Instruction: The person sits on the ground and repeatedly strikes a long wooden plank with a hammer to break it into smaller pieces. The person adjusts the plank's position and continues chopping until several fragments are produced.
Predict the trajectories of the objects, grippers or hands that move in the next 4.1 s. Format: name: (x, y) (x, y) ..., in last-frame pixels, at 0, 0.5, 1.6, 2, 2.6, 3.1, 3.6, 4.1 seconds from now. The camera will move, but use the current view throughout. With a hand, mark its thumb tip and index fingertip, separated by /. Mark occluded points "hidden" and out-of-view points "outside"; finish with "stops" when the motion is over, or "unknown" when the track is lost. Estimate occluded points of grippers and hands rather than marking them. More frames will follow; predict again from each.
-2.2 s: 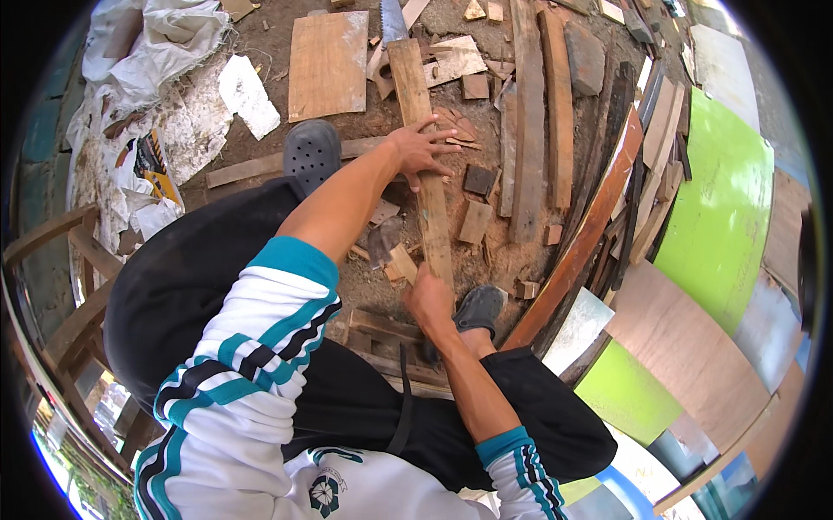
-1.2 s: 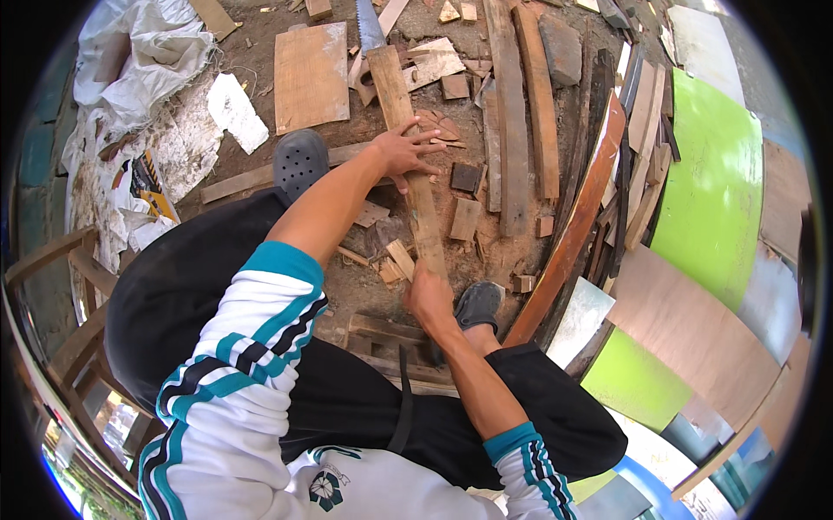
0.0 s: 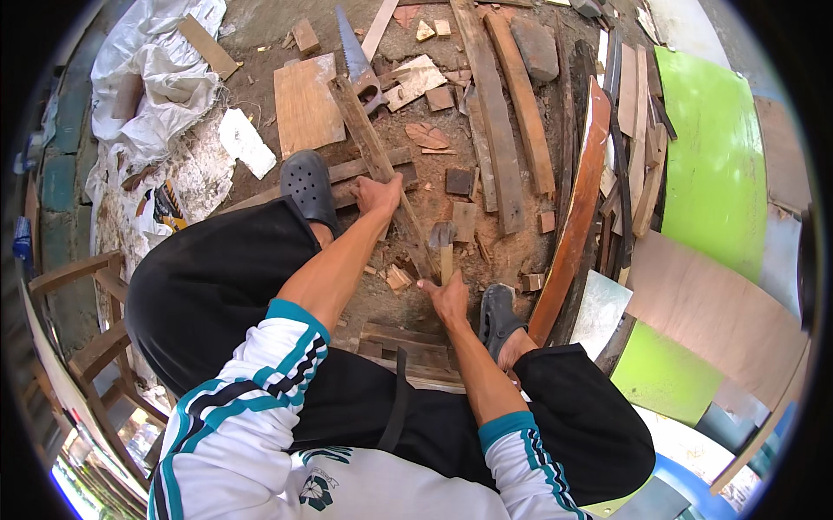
claw hammer with wooden handle: (445, 256) (446, 253) (450, 254) (408, 259) (402, 259) (425, 249) (456, 225) (443, 221)
long weathered wooden plank: (396, 195) (389, 217) (391, 210) stops
left hand: (401, 178)/(366, 182) (392, 173)/(347, 180) (393, 194)/(385, 149) (389, 193)/(380, 151) (385, 194)/(375, 150) (386, 193)/(376, 150) (402, 183)/(379, 144) (400, 190)/(378, 144)
right hand: (423, 284)/(449, 279) (432, 277)/(447, 275) (439, 267)/(453, 281) (399, 276)/(418, 282) (408, 275)/(428, 278) (428, 259)/(439, 273) (458, 239)/(465, 248) (440, 237)/(449, 231)

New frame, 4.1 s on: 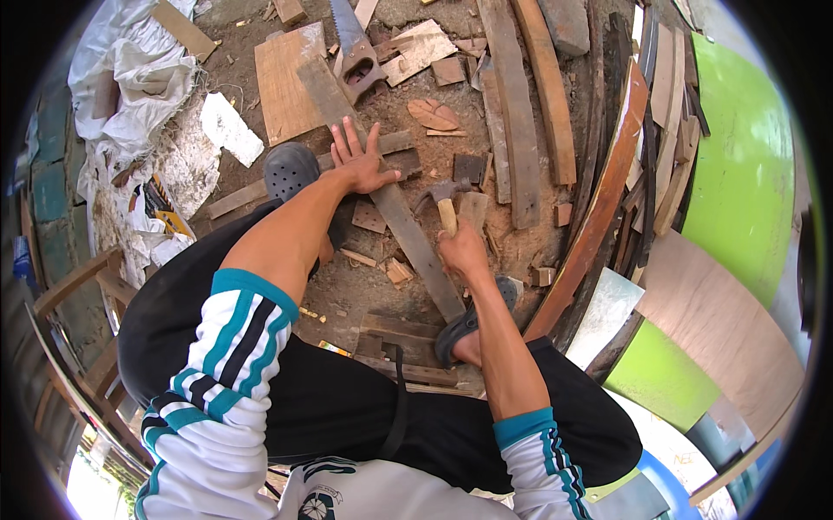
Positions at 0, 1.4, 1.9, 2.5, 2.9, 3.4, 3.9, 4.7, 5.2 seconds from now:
claw hammer with wooden handle: (446, 213) (450, 235) (433, 216) (459, 241) (464, 242) (471, 268) (462, 277) (495, 277) (514, 326)
long weathered wooden plank: (385, 195) (387, 199) (388, 199) (388, 199) (388, 199) (388, 199) (388, 202) (412, 195) (409, 194)
left hand: (399, 177)/(374, 124) (387, 178)/(356, 122) (386, 193)/(362, 127) (394, 201)/(359, 127) (392, 205)/(357, 129) (393, 213)/(359, 136) (395, 206)/(359, 135) (410, 174)/(376, 152) (463, 218)/(476, 188)
right hand: (443, 232)/(454, 223) (442, 265)/(455, 244) (438, 232)/(440, 220) (441, 268)/(452, 256) (452, 264)/(458, 266) (455, 272)/(454, 282) (453, 264)/(451, 276) (475, 277)/(472, 284) (491, 341)/(492, 352)

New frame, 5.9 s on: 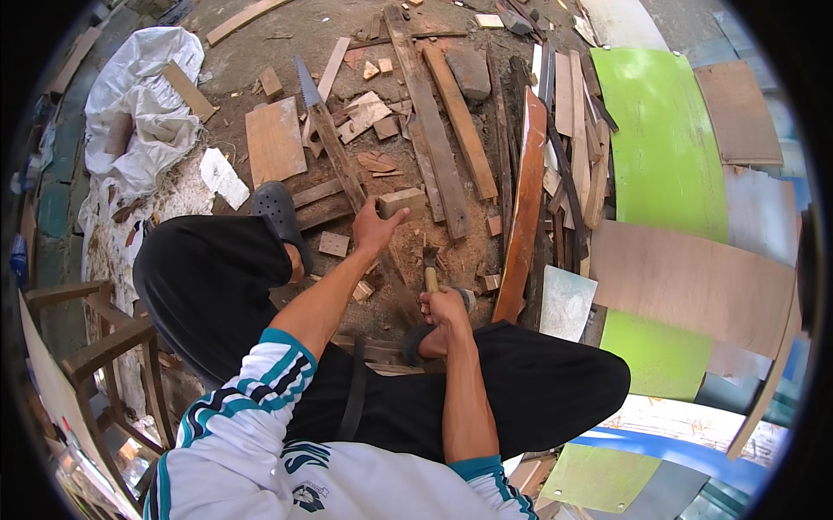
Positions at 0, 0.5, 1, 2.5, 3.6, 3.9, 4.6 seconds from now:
claw hammer with wooden handle: (431, 278) (419, 291) (412, 306) (398, 232) (394, 232) (388, 228) (381, 241)
short rectangular wooden block: (401, 201) (365, 270) (381, 266) (389, 273) (385, 270) (389, 274) (382, 273)
left hand: (406, 214)/(381, 205) (366, 267)/(354, 264) (377, 263)/(363, 259) (385, 266)/(373, 276) (384, 265)/(372, 271) stops
right hand: (422, 296)/(422, 299) (420, 298)/(417, 287) (419, 297)/(416, 297) (367, 188)/(379, 206) (365, 184)/(380, 207) (365, 176)/(379, 199) (366, 196)/(375, 210)

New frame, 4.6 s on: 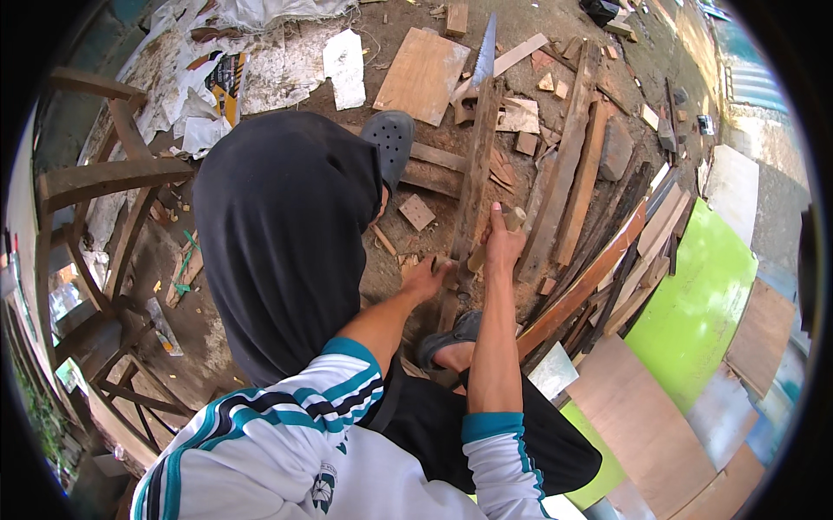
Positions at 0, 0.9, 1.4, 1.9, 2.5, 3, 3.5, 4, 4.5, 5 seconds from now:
claw hammer with wooden handle: (480, 252) (484, 253) (488, 235) (479, 240) (463, 320) (505, 345) (530, 370) (490, 353) (494, 348) (488, 353)
long weathered wooden plank: (470, 201) (470, 201) (459, 189) (462, 190) (458, 201) (479, 203) stops
short rectangular wooden block: (456, 276) (443, 274) (443, 274) (443, 274) (443, 274) (443, 274) (443, 274) (443, 274) (443, 274) (439, 265)
left hand: (451, 264)/(431, 255) (460, 201)/(442, 175) (472, 189)/(460, 131) (468, 186)/(457, 129) (466, 181)/(454, 125) (469, 229)/(446, 229) (532, 314)/(508, 313) (455, 262)/(443, 270) (559, 237)/(560, 204) (422, 280)/(417, 241)
right hand: (497, 204)/(494, 222) (506, 204)/(484, 232) (478, 213)/(472, 230) (474, 225)/(470, 236) (459, 300)/(459, 311) (531, 350)/(520, 360) (580, 398)/(563, 403) (529, 334)/(518, 349) (525, 326)/(516, 342) (519, 329)/(512, 344)

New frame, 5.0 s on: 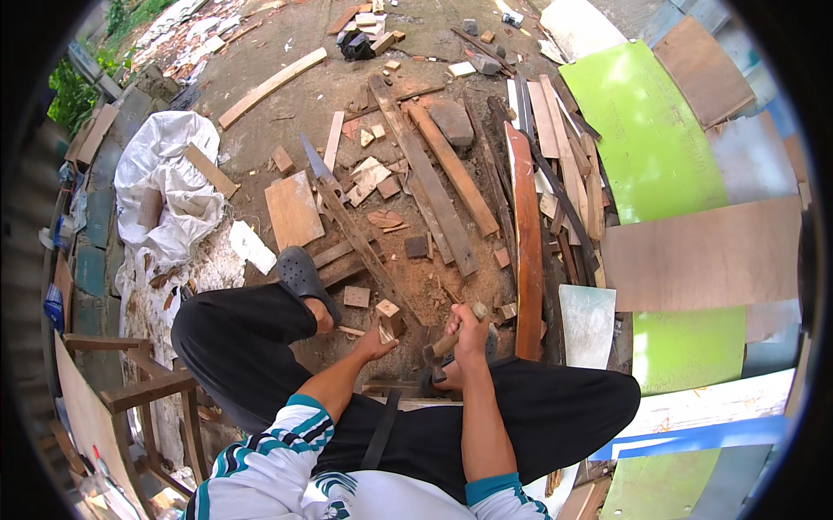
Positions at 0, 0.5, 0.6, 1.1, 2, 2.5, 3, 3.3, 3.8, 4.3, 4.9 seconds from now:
claw hammer with wooden handle: (446, 342) (441, 343) (438, 342) (430, 338) (423, 335) (447, 320) (441, 323) (445, 322) (448, 326) (442, 319) (446, 319)
long weathered wooden plank: (371, 263) (371, 263) (371, 263) (371, 263) (367, 265) (381, 289) (381, 285) (390, 276) (373, 278) (371, 281) (382, 282)
left hand: (395, 338)/(374, 316) (401, 312)/(374, 286) (402, 315)/(382, 286) (402, 322)/(394, 309) (386, 276)/(365, 273) (390, 273)/(358, 279) (383, 278)/(370, 285) (393, 273)/(374, 278) (390, 279)/(358, 282) (390, 281)/(359, 285) (399, 273)/(366, 281)
right hand: (453, 305)/(460, 320) (452, 306)/(457, 321) (449, 306)/(455, 321) (438, 301)/(445, 315) (440, 304)/(442, 320) (465, 293)/(465, 309) (457, 295)/(458, 309) (463, 294)/(463, 307) (483, 296)/(477, 308) (472, 299)/(466, 305) (460, 317)/(456, 319)

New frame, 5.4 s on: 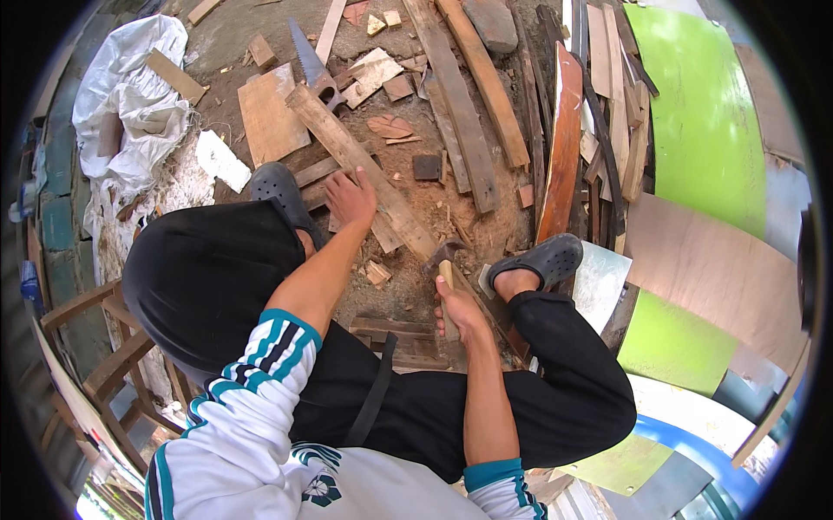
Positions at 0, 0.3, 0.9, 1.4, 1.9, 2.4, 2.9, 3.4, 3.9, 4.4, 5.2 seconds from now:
claw hammer with wooden handle: (446, 278) (441, 284) (436, 208) (434, 223) (438, 213) (454, 207) (469, 211) (451, 226) (442, 209) (451, 224) (429, 215)
long weathered wooden plank: (393, 208) (386, 211) (383, 199) stops
left hand: (363, 168)/(346, 170) (362, 132)/(335, 120) (365, 133)/(342, 120) stops
right hand: (434, 291)/(435, 299) (430, 300)/(433, 305) (431, 219)/(438, 216) (438, 232)/(440, 225) (443, 223)/(448, 220) (446, 222)/(448, 217) (452, 219)/(454, 215) (438, 226)/(436, 221) (444, 225)/(448, 218) (438, 224)/(440, 215) (435, 227)/(438, 224)

